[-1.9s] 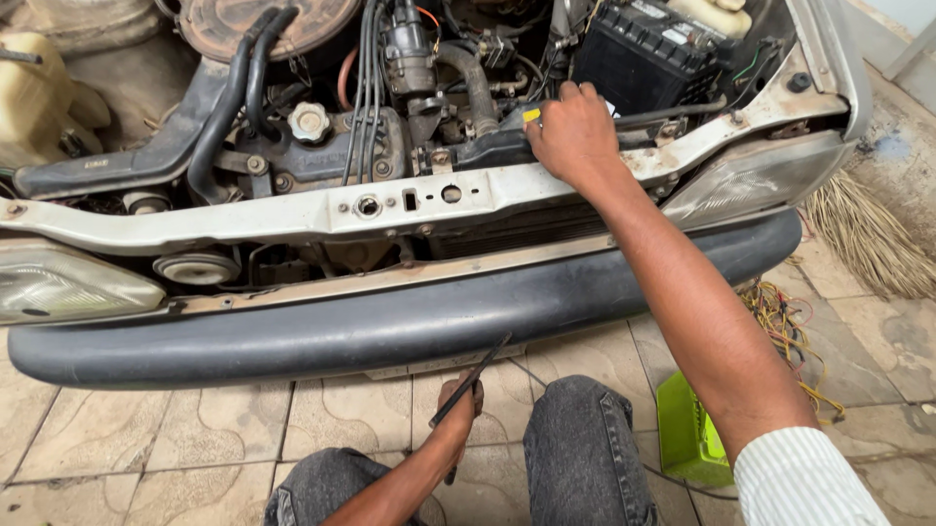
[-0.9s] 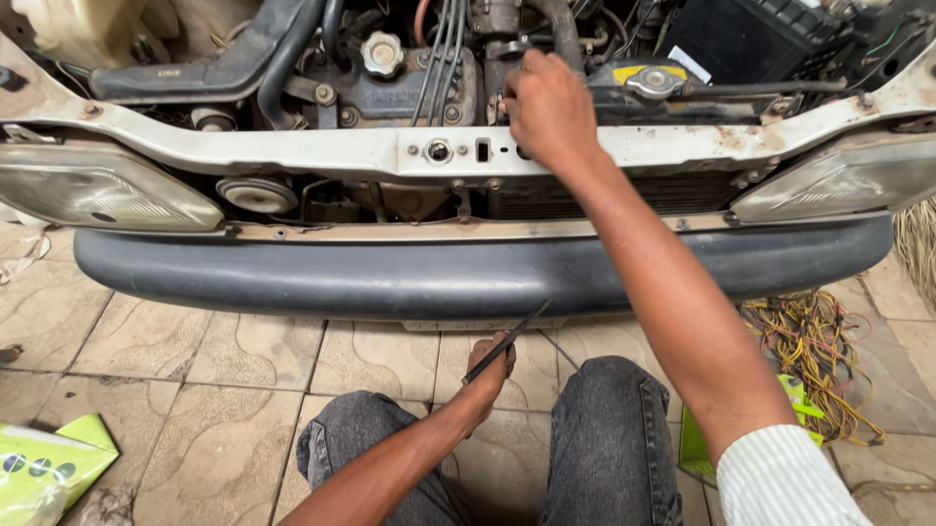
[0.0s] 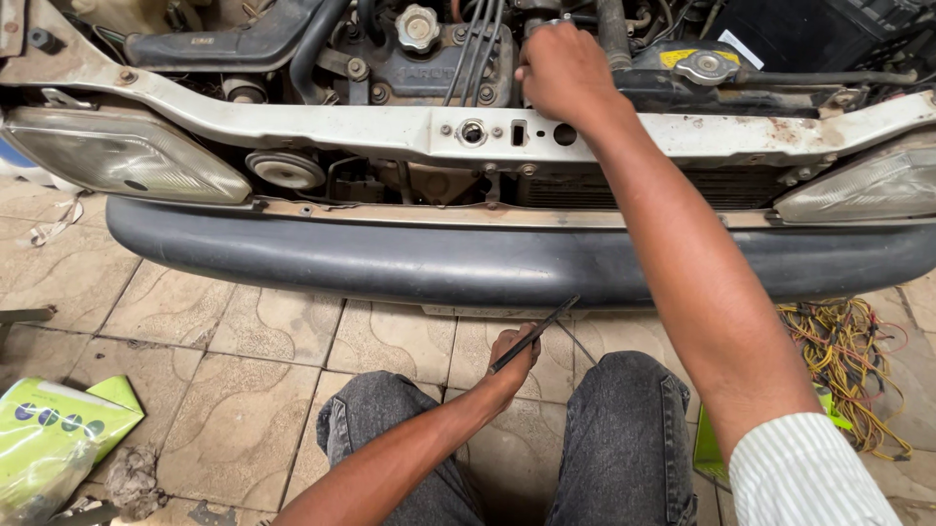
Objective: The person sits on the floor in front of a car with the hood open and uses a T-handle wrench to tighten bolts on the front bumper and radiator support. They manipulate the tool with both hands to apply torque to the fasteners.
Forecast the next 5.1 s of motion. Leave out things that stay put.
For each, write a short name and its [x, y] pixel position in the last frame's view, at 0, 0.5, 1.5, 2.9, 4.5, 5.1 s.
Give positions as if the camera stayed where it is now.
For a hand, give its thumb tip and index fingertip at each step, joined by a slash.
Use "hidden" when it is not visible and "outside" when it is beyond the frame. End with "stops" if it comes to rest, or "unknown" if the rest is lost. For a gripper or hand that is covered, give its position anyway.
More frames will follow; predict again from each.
black T-handle socket wrench: [526, 340] [522, 378] [515, 392] [514, 399] [517, 403] [521, 396]
left hand: [528, 320]/[528, 353] [549, 330]/[546, 359] [493, 28]/[475, 20] unknown
right hand: [521, 71]/[536, 75] [527, 335]/[535, 323] [512, 375]/[522, 380] [511, 384]/[520, 382] [510, 413]/[523, 389] [521, 405]/[524, 393]

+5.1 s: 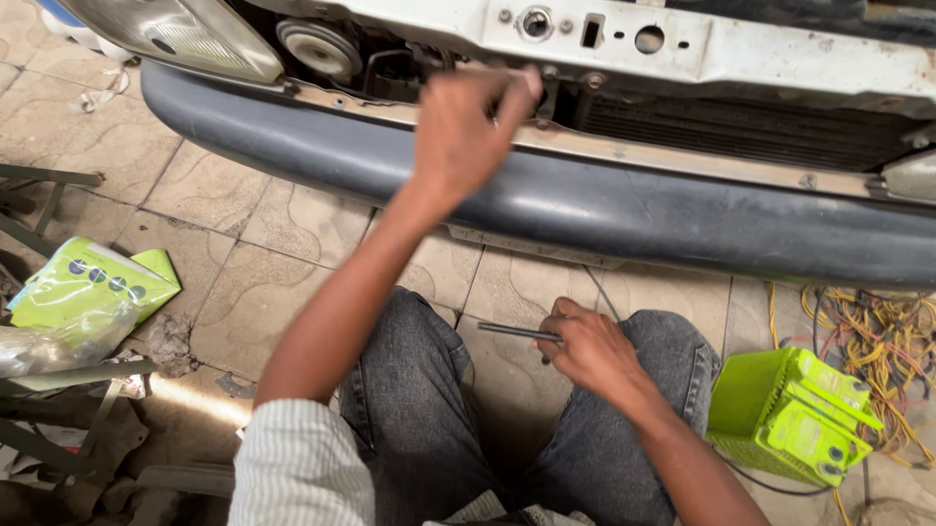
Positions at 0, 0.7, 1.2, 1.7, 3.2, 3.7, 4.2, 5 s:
black T-handle socket wrench: [538, 335] [752, 369] [858, 363] [868, 315] [913, 332] [894, 319] [905, 324] [893, 330]
left hand: [533, 79]/[515, 110] [668, 289]/[678, 260] [883, 269]/[911, 239] [887, 234]/[907, 203] [908, 203]/[922, 234] [900, 213]/[918, 238] [914, 227]/[919, 256] [913, 209]/[922, 239]
right hand: [536, 343]/[541, 332] [862, 474]/[861, 475] [846, 444]/[852, 411] [866, 393]/[863, 364] outside/[921, 415] [894, 407]/[912, 399] [874, 422]/outside [931, 440]/[915, 396]

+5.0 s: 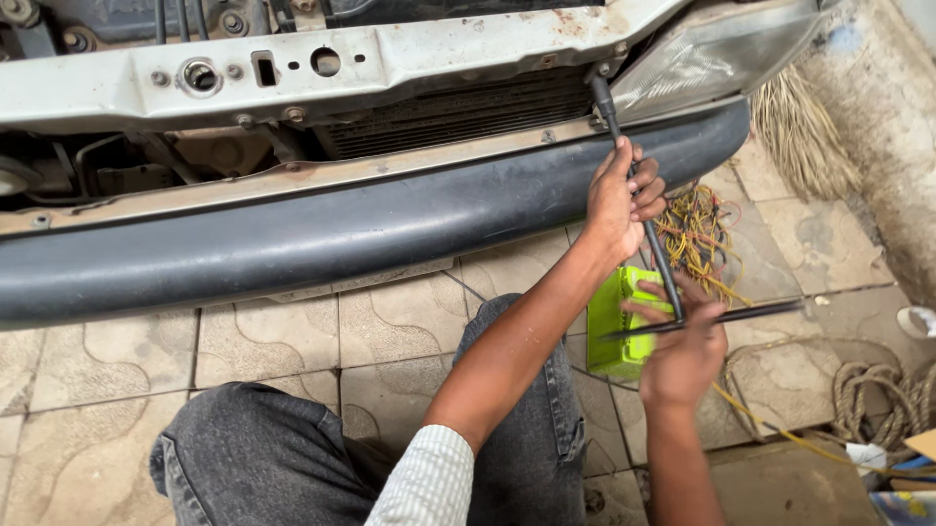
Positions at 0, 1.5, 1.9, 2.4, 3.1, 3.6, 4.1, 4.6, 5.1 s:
left hand: [622, 135]/[638, 156] [615, 125]/[629, 143] [617, 123]/[628, 136] [614, 117]/[628, 126] [610, 129]/[630, 146] [599, 120]/[617, 135] [594, 117]/[614, 124] [615, 136]/[630, 147] [630, 137]/[654, 140]
right hand: [703, 309]/[686, 278] [699, 323]/[765, 317] [726, 299]/[701, 283] [686, 285]/[662, 276] [690, 294]/[694, 262] [691, 289]/[690, 257] [657, 304]/[699, 272] [686, 318]/[739, 285] [671, 300]/[682, 277]

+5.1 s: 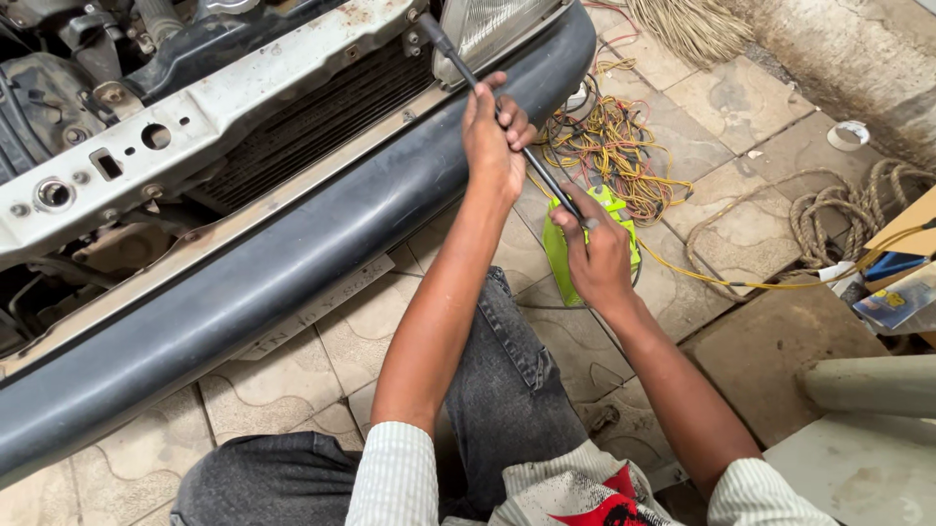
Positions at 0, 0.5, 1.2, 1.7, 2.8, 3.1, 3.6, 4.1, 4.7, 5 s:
left hand: [478, 87]/[501, 81] [464, 90]/[487, 85] [461, 90]/[482, 94] [451, 94]/[476, 89] [438, 77]/[471, 61] [454, 84]/[474, 65] [454, 87]/[474, 70] [454, 83]/[468, 63] [468, 88]/[472, 66] [465, 89]/[470, 66]
right hand: [560, 212]/[567, 189] [553, 211]/[557, 182] [561, 229]/[595, 174] [556, 240]/[579, 201] [553, 223]/[575, 194] [585, 203]/[603, 185] [557, 228]/[563, 197] [572, 226]/[632, 186] [571, 227]/[610, 196] [586, 200]/[579, 193]

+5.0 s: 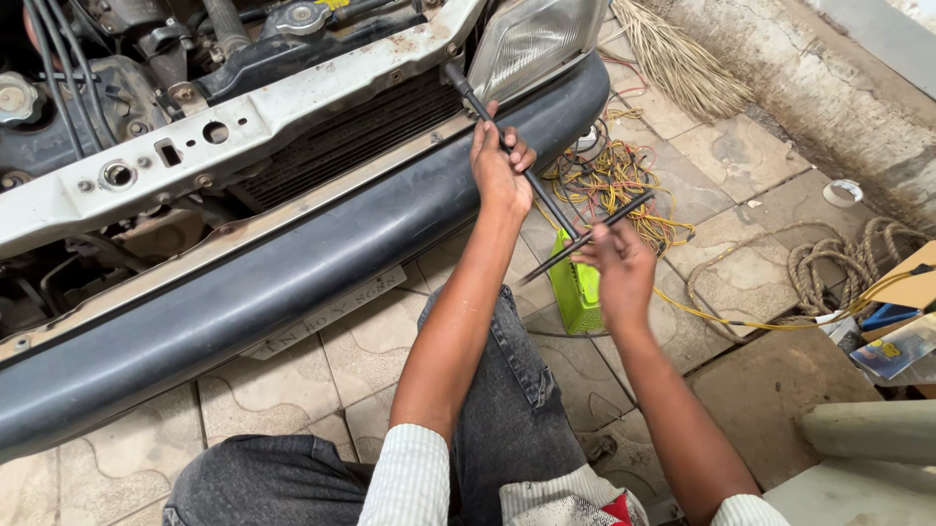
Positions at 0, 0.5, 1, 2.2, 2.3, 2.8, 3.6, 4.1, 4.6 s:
black T-handle socket wrench: [531, 178] [542, 170] stops
left hand: [489, 123]/[495, 103] [502, 116]/[506, 93] [499, 120]/[514, 101] [499, 112]/[502, 87] [501, 109]/[501, 84] [492, 110]/[495, 86] [512, 118]/[525, 105] [507, 112]/[517, 93] [507, 110]/[511, 92]
right hand: [595, 231]/[589, 224] [618, 221]/[603, 226] [617, 215]/[595, 214] [611, 218]/[602, 216] [614, 224]/[605, 216] [603, 228]/[596, 211] [598, 248]/[612, 234] [606, 233]/[632, 213] [611, 224]/[621, 211]

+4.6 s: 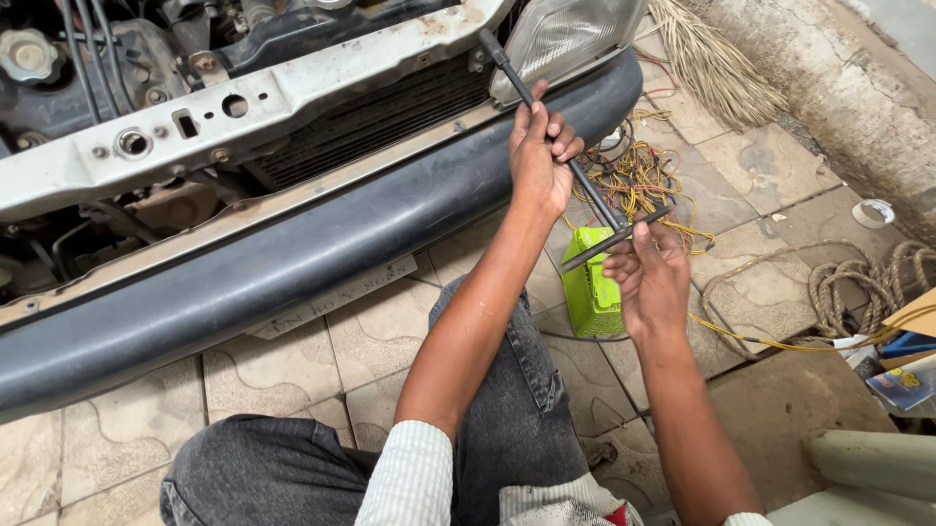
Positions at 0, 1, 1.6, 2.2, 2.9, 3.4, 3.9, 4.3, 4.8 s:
black T-handle socket wrench: [570, 162] [566, 159] [488, 244] [338, 313] [330, 307] [328, 307] [327, 309] [316, 314] [329, 303]
left hand: [538, 102]/[543, 84] [541, 106]/[541, 86] [448, 166]/[477, 162] [293, 256]/[318, 246] [294, 248]/[315, 240] [296, 249]/[316, 244] [303, 248]/[314, 251] [299, 272]/[314, 253] [314, 268]/[313, 254]
right hand: [638, 229]/[648, 215] [611, 237]/[630, 215] [532, 334]/[535, 323] [385, 379]/[383, 368] [366, 382]/[364, 373] [371, 382]/[370, 373] [356, 406]/[355, 362] [354, 392]/[359, 368] [355, 405]/[397, 357]

